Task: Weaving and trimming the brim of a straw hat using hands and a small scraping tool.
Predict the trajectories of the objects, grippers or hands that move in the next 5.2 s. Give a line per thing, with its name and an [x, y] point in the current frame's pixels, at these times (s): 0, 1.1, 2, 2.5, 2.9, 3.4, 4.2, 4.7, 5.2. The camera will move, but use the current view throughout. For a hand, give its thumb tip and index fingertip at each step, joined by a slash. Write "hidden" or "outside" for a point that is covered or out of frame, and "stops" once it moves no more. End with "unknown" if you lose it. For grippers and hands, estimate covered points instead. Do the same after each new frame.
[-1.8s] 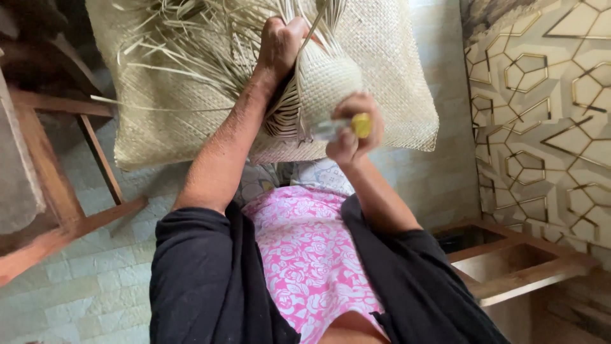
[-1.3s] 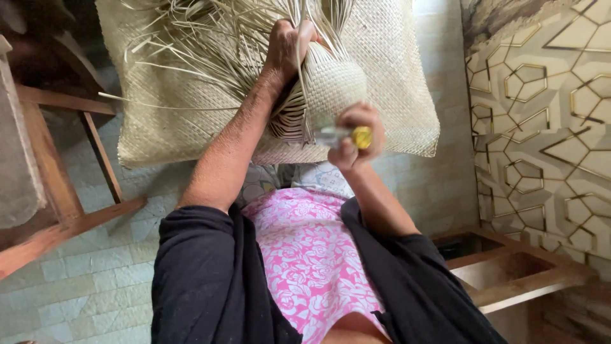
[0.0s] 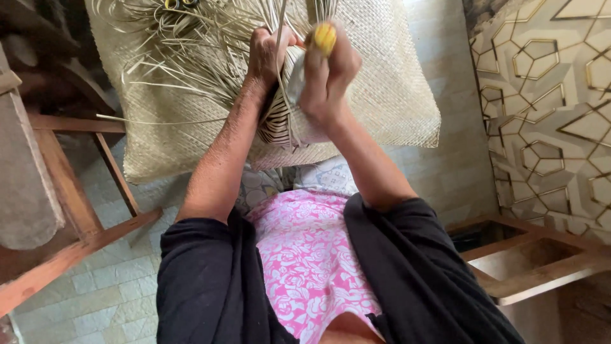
small clear spray bottle with yellow cap: [307, 63] [313, 1] hidden hidden hidden hidden hidden hidden hidden
partly woven straw hat on a wooden form: [291, 97] [302, 101] [314, 81] [316, 83] [312, 84] [308, 89] [320, 102] [311, 92] [309, 92]
left hand: [302, 42]/[298, 50] [283, 33]/[279, 51] [292, 111]/[265, 77] [306, 121]/[273, 70] [306, 121]/[276, 67] [307, 113]/[275, 58] [324, 90]/[320, 96] [325, 175]/[324, 173] [307, 185]/[315, 172]
right hand: [322, 54]/[320, 40] outside unknown

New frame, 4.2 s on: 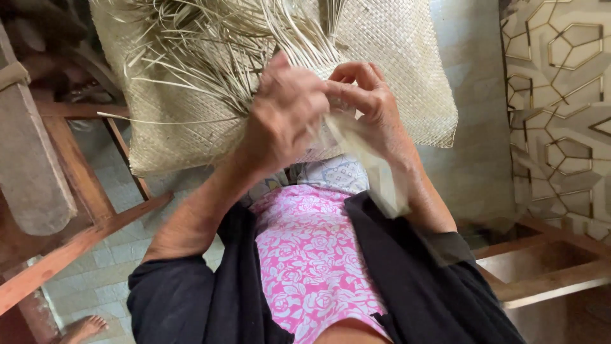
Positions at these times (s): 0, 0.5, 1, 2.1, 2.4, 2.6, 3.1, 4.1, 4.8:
partly woven straw hat on a wooden form: [320, 110] [311, 98] [310, 97] [305, 96] [276, 51] [260, 24] [304, 45] [301, 92] [304, 104]
left hand: [322, 101]/[318, 108] [324, 181]/[324, 178] [307, 188]/[315, 176] [256, 98]/[263, 105] [217, 24]/[217, 38] [226, 18]/[228, 34] [261, 35]/[253, 34] [259, 85]/[256, 93] [267, 93]/[253, 109]
right hand: [315, 111]/[315, 86] [314, 153]/[294, 156] [359, 120]/[287, 147] [329, 113]/[302, 107] [342, 46]/[298, 41] [328, 1]/outside [326, 81]/[310, 65] [357, 106]/[355, 75] [361, 98]/[338, 74]

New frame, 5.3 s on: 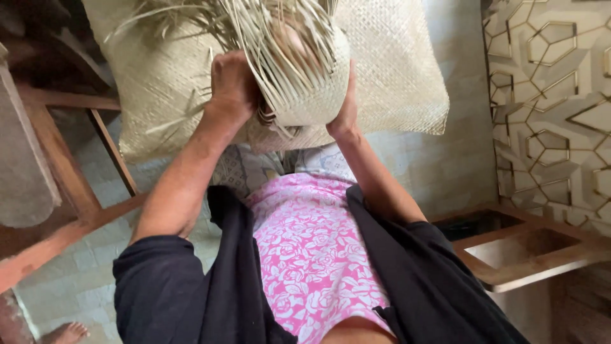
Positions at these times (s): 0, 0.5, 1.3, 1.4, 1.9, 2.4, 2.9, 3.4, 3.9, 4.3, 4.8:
partly woven straw hat on a wooden form: [302, 73] [302, 70] [294, 71] [298, 67] [299, 71] [298, 72] [301, 74] [300, 71] [293, 75] [292, 73] [290, 78]
left hand: [260, 80]/[258, 86] [249, 81]/[246, 85] [272, 110]/[262, 101] [272, 108]/[259, 105] [269, 101]/[258, 107] [270, 102]/[259, 107] [269, 102]/[259, 107] [270, 102]/[254, 94] [268, 104]/[258, 105] [266, 103]/[258, 104] [269, 102]/[263, 70]
right hand: [352, 63]/[321, 48] [354, 62]/[345, 28] [283, 119]/[296, 116] [285, 116]/[299, 114] [308, 100]/[313, 94] [317, 81]/[312, 85] [379, 66]/[367, 85] [329, 84]/[336, 72] [307, 92]/[317, 73] [308, 93]/[312, 73] [247, 61]/[290, 41]

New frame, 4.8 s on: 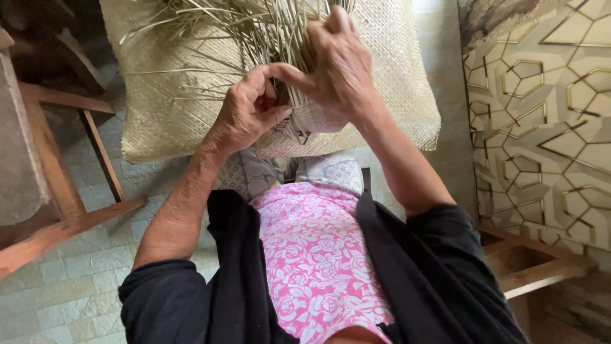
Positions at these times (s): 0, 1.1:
right hand: [274, 69]/[313, 55] [295, 132]/[297, 129]

